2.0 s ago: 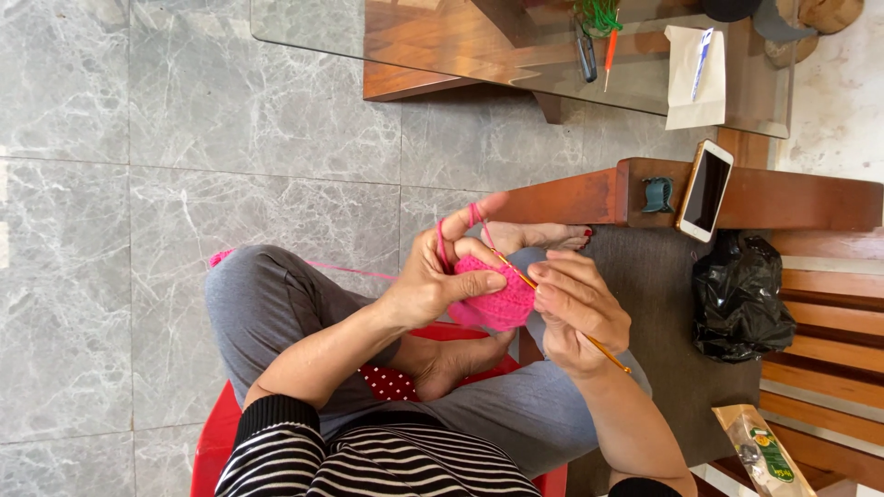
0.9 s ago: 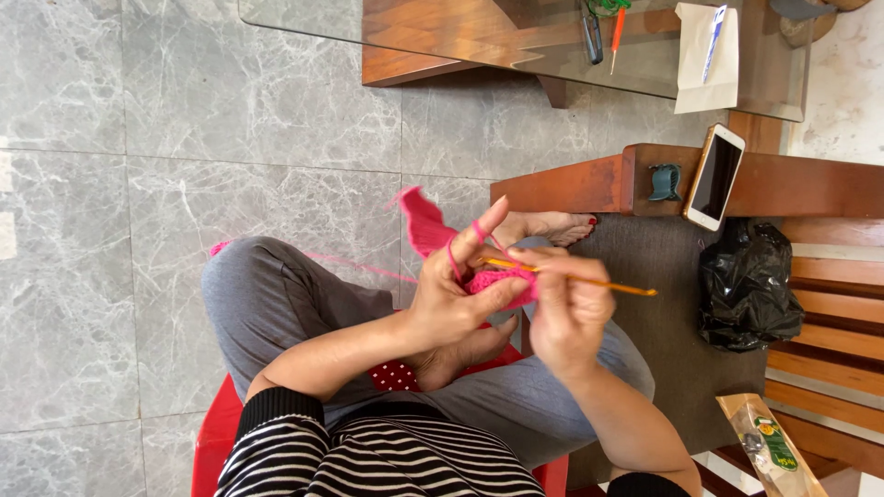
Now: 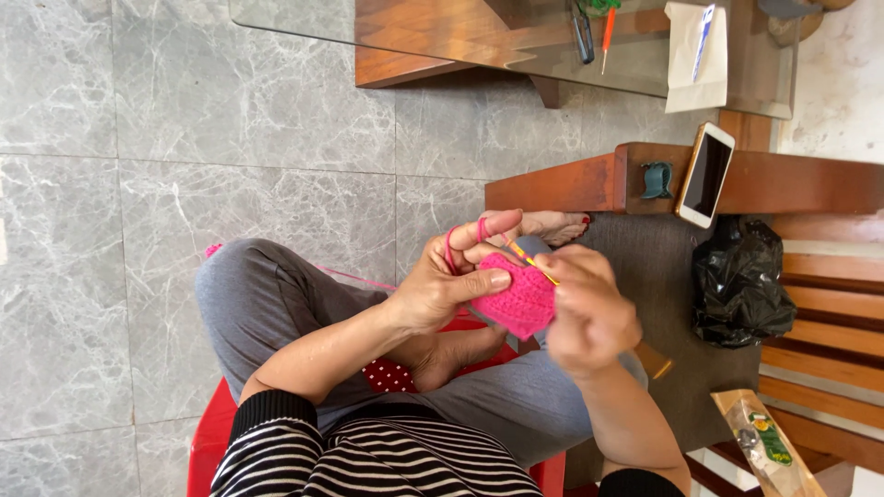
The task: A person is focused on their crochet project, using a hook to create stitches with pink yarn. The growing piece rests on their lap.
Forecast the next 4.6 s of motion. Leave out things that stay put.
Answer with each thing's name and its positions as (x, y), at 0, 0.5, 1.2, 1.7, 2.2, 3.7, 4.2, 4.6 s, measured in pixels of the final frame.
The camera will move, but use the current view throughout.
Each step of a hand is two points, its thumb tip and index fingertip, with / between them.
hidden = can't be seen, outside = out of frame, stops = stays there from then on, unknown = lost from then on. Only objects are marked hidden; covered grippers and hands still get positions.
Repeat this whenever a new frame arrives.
gold crochet hook: (569, 295) (608, 262) (583, 313) (549, 311) (594, 280) (563, 277) (530, 301) (554, 308)
pink crochet piece: (514, 297) (501, 289) (497, 279) (502, 297) (478, 298) (506, 297) (475, 283) (488, 300)
left hand: (507, 285)/(512, 215) (503, 279)/(511, 231) (503, 266)/(509, 238) (501, 277)/(503, 214) (497, 270)/(498, 242) (471, 338)/(492, 190) (514, 295)/(472, 195) (501, 303)/(473, 175)
right hand: (566, 296)/(553, 297) (600, 265)/(590, 264) (548, 290)/(533, 287) (524, 300)/(525, 300) (580, 277)/(571, 277) (556, 288)/(547, 283) (507, 287)/(506, 287) (529, 305)/(530, 294)

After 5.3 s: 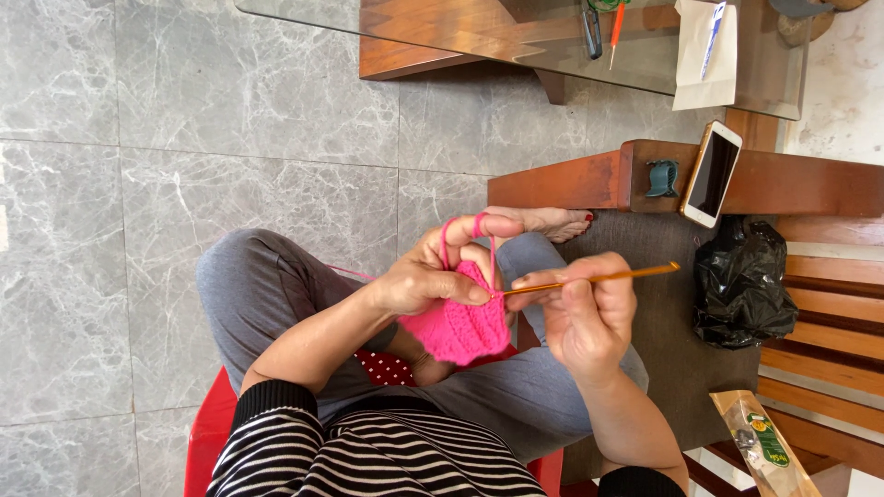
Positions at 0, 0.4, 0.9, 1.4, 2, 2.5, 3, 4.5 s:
gold crochet hook: (587, 280) (558, 289) (551, 301) (584, 297) (561, 275) (548, 300) (592, 266) (533, 325)
pink crochet piece: (460, 320) (491, 281) (461, 313) (434, 316) (489, 286) (489, 308) (486, 296) (469, 333)
left hand: (490, 296)/(509, 219) (510, 293)/(491, 199) (498, 278)/(500, 187) (469, 292)/(493, 254) (510, 278)/(451, 172) (512, 315)/(487, 182) (497, 290)/(504, 198) (495, 299)/(510, 215)
right hand: (579, 284)/(570, 279) (529, 283)/(528, 274) (527, 300)/(525, 287) (570, 301)/(560, 294) (548, 276)/(540, 269) (533, 298)/(530, 294) (588, 270)/(576, 267) (520, 318)/(519, 312)

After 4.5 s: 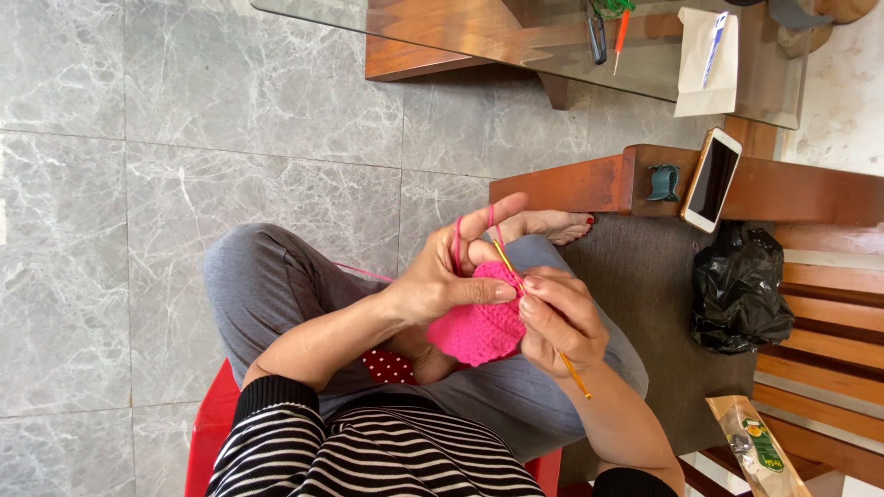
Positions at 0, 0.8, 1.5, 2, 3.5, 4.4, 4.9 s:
gold crochet hook: (541, 318) (564, 325) (525, 385) outside outside (483, 461) (488, 477)
pink crochet piece: (482, 320) (502, 287) (458, 402) (394, 494) outside outside outside
left hand: (508, 289)/(525, 207) (504, 280)/(526, 237) (473, 398)/(477, 317) (419, 484)/(398, 419) (392, 483)/(415, 476) outside/(432, 441) outside/(396, 417)
right hand: (528, 310)/(528, 304) (543, 304)/(535, 309) (512, 377)/(506, 377) (410, 491)/outside outside (483, 466)/(471, 461) (474, 481)/(464, 472)

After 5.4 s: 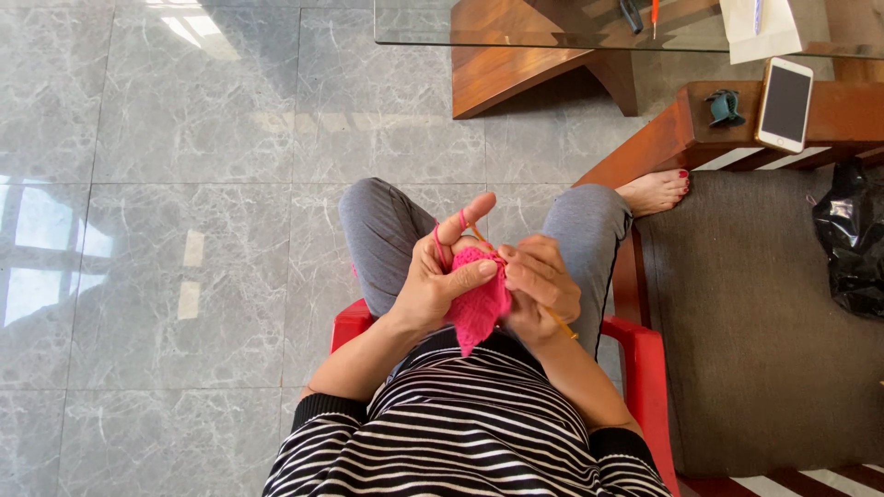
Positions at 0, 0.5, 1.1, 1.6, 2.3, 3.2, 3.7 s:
gold crochet hook: (525, 283) (564, 296) (567, 294) (565, 266) (564, 252) (510, 189) (507, 184)
pink crochet piece: (478, 300) (471, 297) (456, 299) (459, 302) (507, 295) (471, 262) (475, 258)
left hand: (499, 267)/(487, 199) (494, 270)/(491, 214) (479, 273)/(486, 232) (485, 282)/(491, 261) (518, 257)/(529, 230) (459, 210)/(466, 211) (459, 217)/(462, 214)
right hand: (503, 279)/(499, 277) (544, 289)/(540, 281) (549, 292)/(544, 284) (562, 267)/(553, 265) (546, 252)/(538, 249) (492, 229)/(494, 233) (482, 216)/(479, 190)

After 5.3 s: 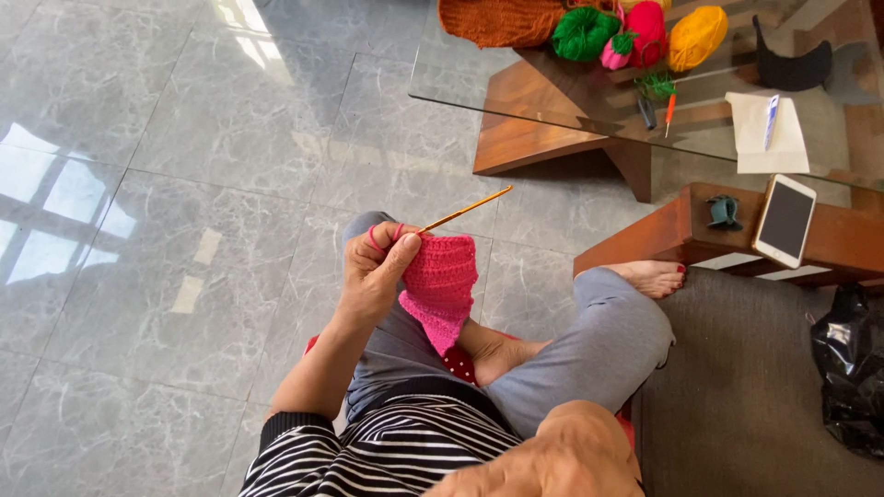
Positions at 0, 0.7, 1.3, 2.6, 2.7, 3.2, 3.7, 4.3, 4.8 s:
gold crochet hook: (461, 211) (496, 249) (490, 293) (510, 287) (518, 278) (533, 265) (492, 309) (475, 299) (524, 309)
pink crochet piece: (439, 283) (434, 308) (445, 292) (447, 302) (449, 303) (446, 306) (445, 295) (445, 298) (452, 304)
left hand: (420, 234)/(428, 239) (441, 260)/(448, 256) (463, 279)/(449, 222) (457, 283)/(452, 229) (456, 280)/(453, 234) (457, 284)/(453, 239) (456, 264)/(447, 238) (459, 267)/(448, 221) (461, 275)/(458, 243)
right hand: outside/(477, 478) (449, 260)/(450, 247) (461, 265)/(460, 261) (492, 275)/(490, 272) (498, 275)/(498, 272) (509, 267)/(505, 266) (459, 285)/(462, 277) (454, 269)/(454, 266) (490, 291)/(495, 283)

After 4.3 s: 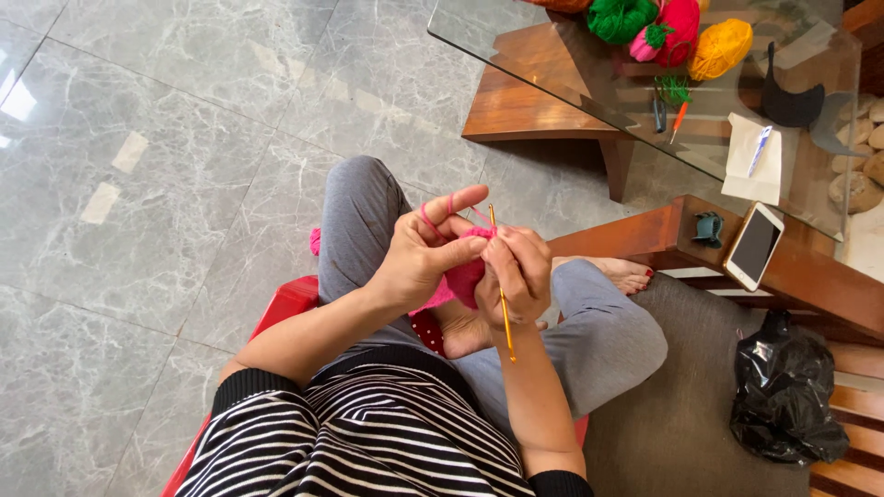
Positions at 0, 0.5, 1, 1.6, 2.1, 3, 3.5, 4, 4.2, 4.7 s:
gold crochet hook: (503, 284) (556, 304) (535, 305) (565, 272) (584, 272) (509, 305) (525, 303) (568, 287) (566, 267) (596, 266)
pink crochet piece: (463, 276) (468, 283) (475, 290) (474, 294) (474, 290) (464, 286) (459, 294) (457, 296) (465, 296) (496, 304)
left hand: (485, 245)/(481, 192) (483, 254)/(485, 219) (498, 268)/(497, 232) (491, 257)/(490, 211) (491, 271)/(497, 225) (479, 243)/(488, 227) (488, 257)/(491, 217) (480, 261)/(472, 255) (488, 258)/(482, 247) (486, 247)/(466, 240)
right hand: (484, 248)/(486, 245) (524, 279)/(526, 270) (507, 269)/(508, 264) (541, 260)/(533, 253) (559, 268)/(549, 264) (488, 269)/(489, 263) (501, 272)/(499, 267) (545, 282)/(540, 274) (532, 261)/(526, 261) (586, 270)/(577, 269)

